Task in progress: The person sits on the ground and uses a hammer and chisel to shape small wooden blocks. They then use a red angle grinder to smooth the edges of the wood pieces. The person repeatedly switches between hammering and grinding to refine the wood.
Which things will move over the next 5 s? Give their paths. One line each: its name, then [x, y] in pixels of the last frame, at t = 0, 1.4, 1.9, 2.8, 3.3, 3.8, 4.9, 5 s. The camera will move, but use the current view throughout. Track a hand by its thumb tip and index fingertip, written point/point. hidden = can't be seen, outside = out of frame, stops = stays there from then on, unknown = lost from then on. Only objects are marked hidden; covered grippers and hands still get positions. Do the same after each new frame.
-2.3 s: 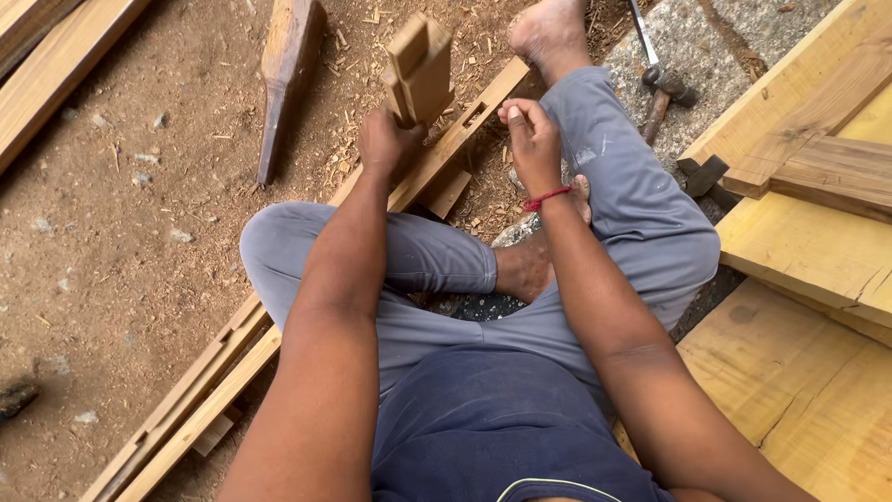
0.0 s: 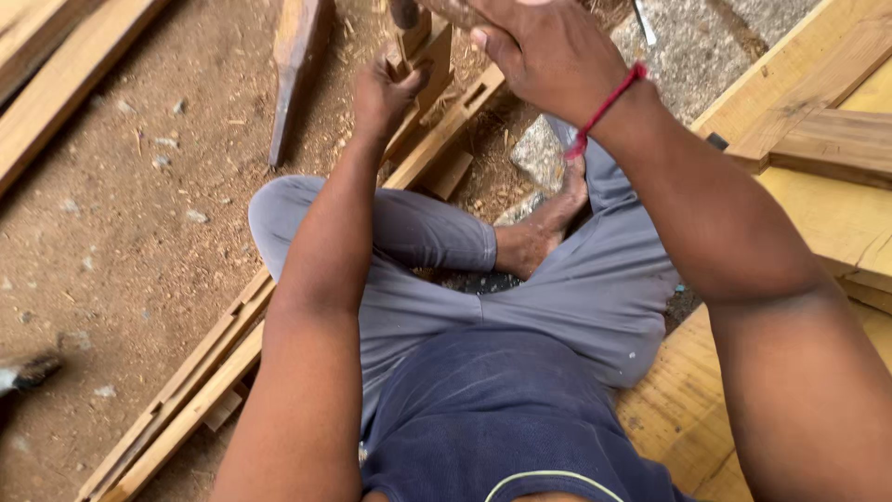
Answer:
short wooden block with tenons: [422, 63] [418, 63] [420, 62] [412, 44] [422, 50] [420, 37] [492, 114] [489, 111]
hammer with wooden handle: [453, 11] [472, 52] [471, 62] [484, 14] [470, 68] [483, 40] hidden hidden
left hand: [422, 71]/[414, 53] [428, 91]/[409, 81] [428, 93]/[412, 81] [420, 84]/[413, 80] [434, 86]/[416, 79] [426, 89]/[414, 72] [491, 176]/[476, 160] [490, 188]/[471, 176]
right hand: [474, 17]/[480, 8] [483, 97]/[487, 46] [482, 93]/[481, 49] [496, 79]/[499, 28] [493, 96]/[485, 55] [489, 77]/[487, 33] [490, 170]/[537, 80] [468, 162]/[520, 74]

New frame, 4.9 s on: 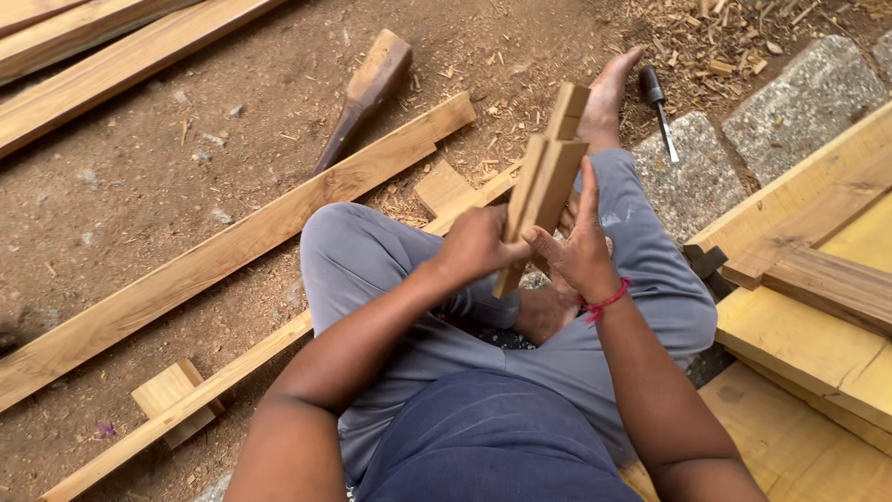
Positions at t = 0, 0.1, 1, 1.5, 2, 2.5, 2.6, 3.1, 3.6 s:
short wooden block with tenons: [545, 188] [543, 186] [658, 209] [608, 90] [556, 136] [519, 148] [519, 146] [585, 113] [558, 140]
long wooden rail with mortises: [223, 254] [223, 254] [269, 246] [297, 297] [299, 295] [300, 292] [300, 290] [303, 291] [303, 297]
left hand: [533, 243]/[517, 225] [530, 254]/[510, 238] [259, 274]/[259, 238] [290, 311]/[293, 285] [301, 307]/[290, 291] [301, 304]/[286, 291] [304, 303]/[287, 290] [301, 309]/[283, 297] [300, 313]/[282, 307]
right hand: [534, 238]/[589, 169] [517, 226]/[576, 161] [664, 222]/[644, 188] [564, 116]/[661, 70] [508, 168]/[603, 113] [510, 182]/[558, 122] [505, 179]/[553, 117] [537, 148]/[627, 92] [530, 175]/[579, 112]

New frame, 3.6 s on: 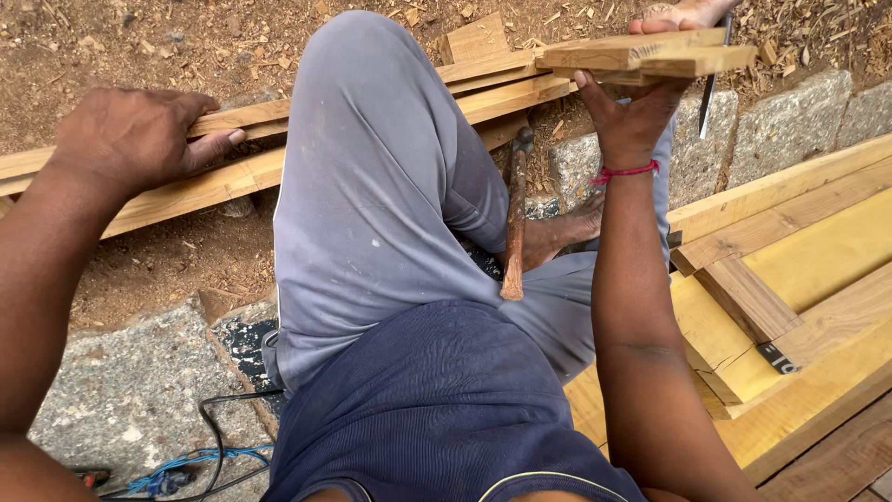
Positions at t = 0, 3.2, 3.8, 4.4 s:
short wooden block with tenons: [641, 56] [632, 42] [727, 94] [638, 91]
long wooden rail with mortises: [244, 120] [250, 124] [246, 147] [234, 153]
left hand: [232, 140]/[196, 116] [251, 140]/[188, 118] [238, 169]/[182, 142] [232, 175]/[169, 139]
right hand: [580, 81]/[691, 36] [640, 72]/[646, 45] [728, 118]/[735, 73] [636, 102]/[664, 62]

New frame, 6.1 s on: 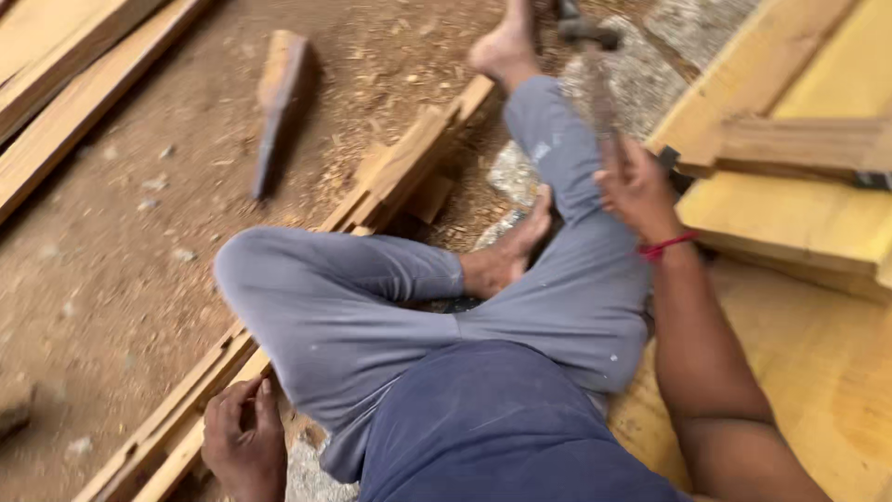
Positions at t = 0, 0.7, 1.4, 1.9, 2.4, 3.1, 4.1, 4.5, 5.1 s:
short wooden block with tenons: [404, 165] [404, 165] [404, 165] [404, 165] [404, 165] [404, 165] [404, 165] [416, 140] [387, 168]
hammer with wooden handle: [602, 105] [629, 127] [649, 78] stops
chisel with dark handle: [581, 28] [581, 28] [565, 30] hidden hidden [613, 50] hidden hidden hidden
red angle grinder: hidden hidden hidden outside outside [494, 98] [574, 125] [597, 126] [492, 175]
left hand: [268, 379]/[255, 376] [355, 395]/[347, 395] [330, 362]/[322, 370] outside outside [453, 276]/[417, 169] [520, 263]/[523, 223] [393, 163]/[383, 139] [366, 193]/[368, 159]
right hand: [601, 175]/[614, 143] [621, 60]/[627, 56] [574, 45]/[583, 33] unknown

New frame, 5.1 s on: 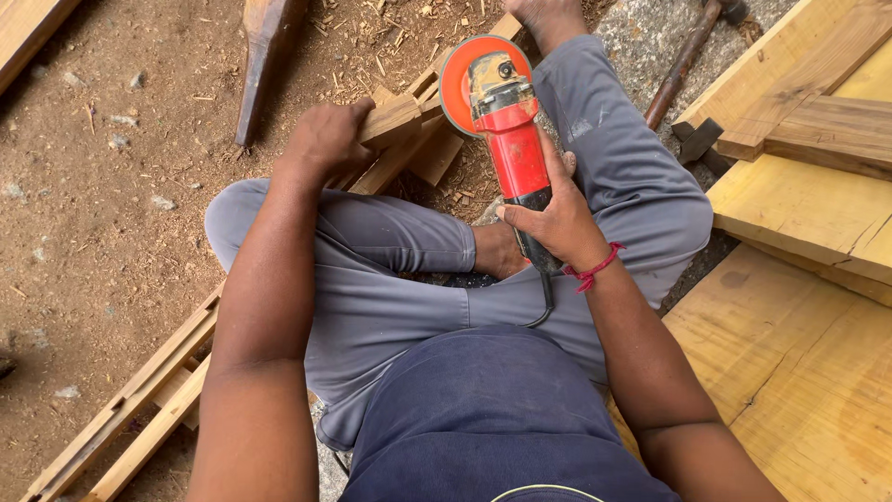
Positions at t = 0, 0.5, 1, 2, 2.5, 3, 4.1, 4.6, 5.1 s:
red angle grinder: [513, 151] [487, 144] [542, 131] [497, 144] [522, 140] [496, 148] [496, 151] [515, 146] [549, 106]
left hand: [365, 150]/[369, 110] [364, 153]/[369, 115] [364, 150]/[367, 118] [366, 157]/[361, 119] [367, 157]/[361, 124] [365, 155]/[364, 121] [367, 157]/[364, 117] [367, 157]/[363, 116] [402, 136]/[382, 89]
right hand: [501, 215]/[542, 126] [480, 212]/[512, 123] [513, 197]/[561, 114] [479, 212]/[515, 120] [501, 202]/[544, 119] [484, 211]/[523, 122] [484, 215]/[515, 125] [497, 206]/[536, 120] [521, 162]/[569, 79]

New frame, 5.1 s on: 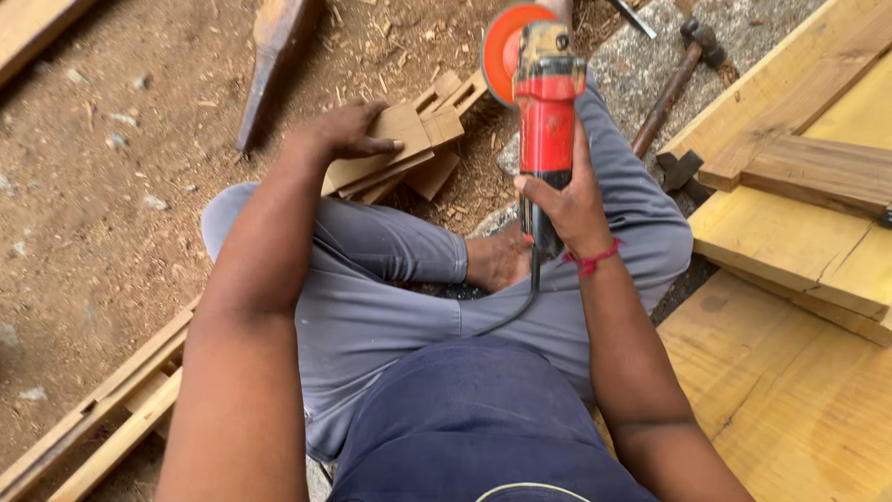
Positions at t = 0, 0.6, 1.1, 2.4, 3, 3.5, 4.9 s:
red angle grinder: [546, 128] [529, 146] [482, 154] [484, 159] [531, 133] [505, 143] [527, 176]
left hand: [401, 150]/[384, 105] [504, 265]/[477, 239] [406, 179]/[377, 97] [405, 180]/[376, 97] [538, 262]/[511, 237] [501, 251]/[474, 227] [402, 188]/[364, 99]
right hand: [516, 181]/[564, 106] [502, 197]/[543, 132] [473, 205]/[504, 129] [479, 210]/[507, 133] [506, 183]/[547, 115] [483, 192]/[523, 122] [507, 225]/[547, 155]

